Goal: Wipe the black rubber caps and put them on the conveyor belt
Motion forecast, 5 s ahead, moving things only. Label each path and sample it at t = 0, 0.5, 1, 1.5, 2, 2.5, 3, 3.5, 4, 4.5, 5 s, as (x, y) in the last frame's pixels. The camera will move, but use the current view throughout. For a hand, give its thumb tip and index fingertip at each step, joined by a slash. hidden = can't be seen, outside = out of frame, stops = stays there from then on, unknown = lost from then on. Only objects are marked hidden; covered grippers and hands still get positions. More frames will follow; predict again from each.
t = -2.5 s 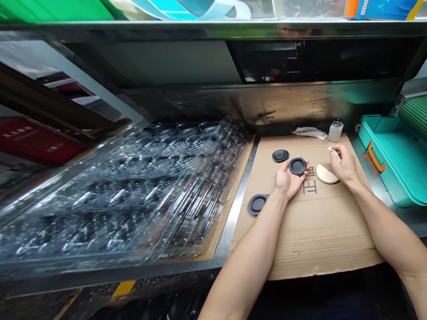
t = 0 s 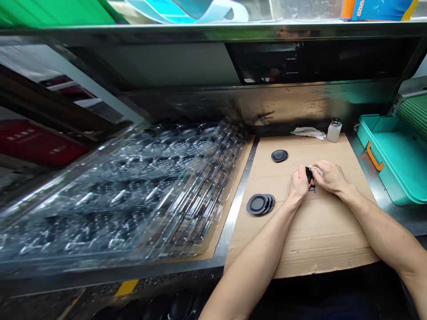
black rubber cap: hidden (308, 173) (309, 174) (310, 174) (310, 174) (307, 175) (297, 171) (308, 174) (305, 167) (307, 168) (309, 168)
small white cloth: (318, 171) (317, 169) (317, 171) (318, 169) (317, 170) (316, 171) (324, 161) hidden hidden hidden hidden
right hand: (314, 169)/(314, 171) (313, 168)/(313, 171) (314, 170)/(314, 172) (315, 170)/(315, 174) (314, 170)/(313, 172) (315, 169)/(314, 171) (319, 161)/(318, 162) (314, 166)/(312, 172) (330, 158)/(329, 160) (307, 173)/(306, 177) (310, 172)/(308, 176)

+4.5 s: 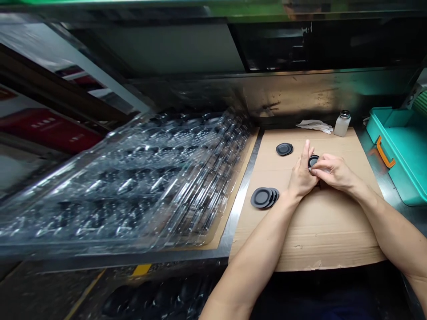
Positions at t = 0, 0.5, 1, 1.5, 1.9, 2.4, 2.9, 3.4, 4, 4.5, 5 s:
black rubber cap: (314, 162) (315, 162) (316, 165) (296, 160) (303, 161) (308, 163) (307, 161) (306, 163) (309, 156) (313, 161) (310, 166)
half-round cream sponge: hidden hidden hidden (329, 168) (309, 160) (315, 161) (311, 165) (331, 156) (325, 160) stops
left hand: (324, 170)/(313, 144) (324, 172)/(313, 144) (327, 173)/(312, 143) (288, 153)/(300, 150) (297, 153)/(309, 153) (302, 155)/(313, 154) (302, 156)/(313, 156) (298, 156)/(310, 155) (306, 152)/(304, 146) (314, 155)/(304, 141) (322, 163)/(318, 156)
right hand: (313, 167)/(312, 171) (316, 166)/(314, 170) (326, 163)/(323, 165) (322, 169)/(323, 160) (307, 172)/(303, 165) (311, 169)/(307, 166) (315, 172)/(312, 173) (327, 161)/(326, 163) (322, 165)/(324, 163) stops

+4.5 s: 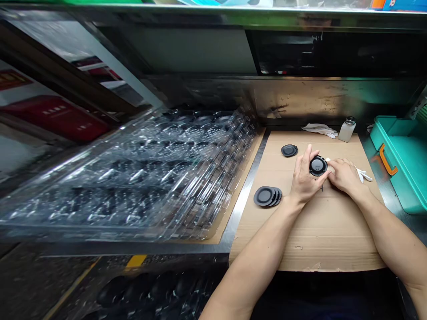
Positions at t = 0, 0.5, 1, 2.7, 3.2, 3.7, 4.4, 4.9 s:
black rubber cap: (318, 165) (313, 170) (309, 169) hidden hidden hidden hidden hidden
black rubber cap: hidden hidden hidden outside (309, 162) (316, 162) stops
half-round cream sponge: (329, 164) (327, 164) (328, 166) hidden (330, 159) (315, 166) (322, 161) (324, 165)
left hand: (318, 160)/(310, 146) (325, 168)/(322, 161) (311, 174)/(309, 155) outside (311, 158)/(311, 156) (310, 157)/(321, 157) (308, 154)/(320, 153) (310, 154)/(320, 156)

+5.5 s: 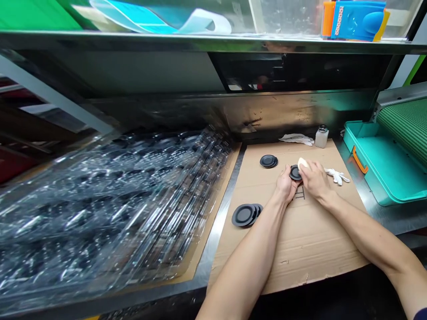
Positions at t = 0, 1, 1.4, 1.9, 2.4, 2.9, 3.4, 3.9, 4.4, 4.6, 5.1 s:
black rubber cap: (296, 172) (300, 173) (300, 176) (297, 177) (300, 181) (302, 184) (300, 183) (296, 177) (299, 179) (296, 175) (287, 172)
half-round cream sponge: (303, 164) hidden hidden hidden hidden hidden hidden hidden hidden (311, 179) (307, 173)
small white cloth: (338, 176) (299, 165) (302, 165) (305, 164) (303, 174) (304, 175) (305, 174) (309, 179) (310, 176) (316, 171) (332, 179)
left hand: (288, 165)/(297, 165) (295, 164)/(302, 162) (297, 166)/(305, 165) (284, 160)/(305, 170) (292, 161)/(308, 175) (297, 163)/(308, 182) (296, 163)/(305, 185) (292, 163)/(301, 180) (292, 162)/(304, 179) (284, 163)/(303, 170) (275, 164)/(294, 162)
right hand: (298, 174)/(295, 169) (301, 168)/(300, 170) (303, 167)/(302, 169) (308, 164)/(306, 164) (303, 173)/(300, 173) (304, 174)/(301, 175) (306, 176)/(304, 181) (305, 175)/(299, 176) (302, 172)/(300, 172) (311, 165)/(309, 166) (306, 175)/(309, 170)

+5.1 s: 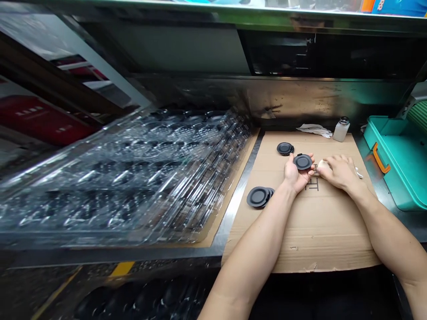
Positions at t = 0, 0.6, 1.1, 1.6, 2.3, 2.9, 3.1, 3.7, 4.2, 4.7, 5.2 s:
black rubber cap: (303, 162) (305, 164) (305, 163) (308, 164) (306, 161) (307, 163) (306, 162) (307, 161) (308, 162) (313, 165) (304, 161)
half-round cream sponge: (323, 166) (311, 166) (333, 151) (311, 170) (306, 174) (325, 154) (304, 172) (322, 167) (316, 166) (320, 171) (312, 182)
left hand: (292, 153)/(311, 153) (298, 154)/(311, 155) (295, 154)/(310, 153) (301, 155)/(312, 157) (296, 153)/(310, 153) (293, 153)/(309, 153) (299, 154)/(311, 154) (299, 152)/(311, 150) (302, 152)/(314, 150) (308, 154)/(320, 154) (303, 150)/(305, 148)
right hand: (321, 168)/(325, 163) (312, 175)/(307, 173) (331, 157)/(330, 154) (315, 175)/(314, 175) (311, 180)/(311, 183) (323, 161)/(323, 154) (309, 177)/(305, 177) (320, 170)/(321, 167) (319, 165)/(315, 162) (319, 168)/(316, 169) (312, 178)/(308, 179)

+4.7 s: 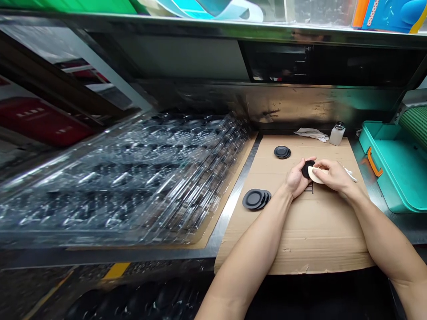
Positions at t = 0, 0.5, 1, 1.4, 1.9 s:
black rubber cap: (308, 169) (300, 165) (309, 166) (309, 165) (248, 196)
half-round cream sponge: (315, 174) (307, 185) (312, 185) (315, 185) (320, 184)
left hand: (304, 158)/(315, 158) (299, 154)/(301, 152) (313, 161)/(301, 145) (317, 162)/(306, 147) (262, 189)/(257, 189)
right hand: (314, 172)/(312, 173) (306, 182)/(303, 182) (312, 184)/(320, 186) (311, 182)/(317, 187) (326, 162)/(329, 168)

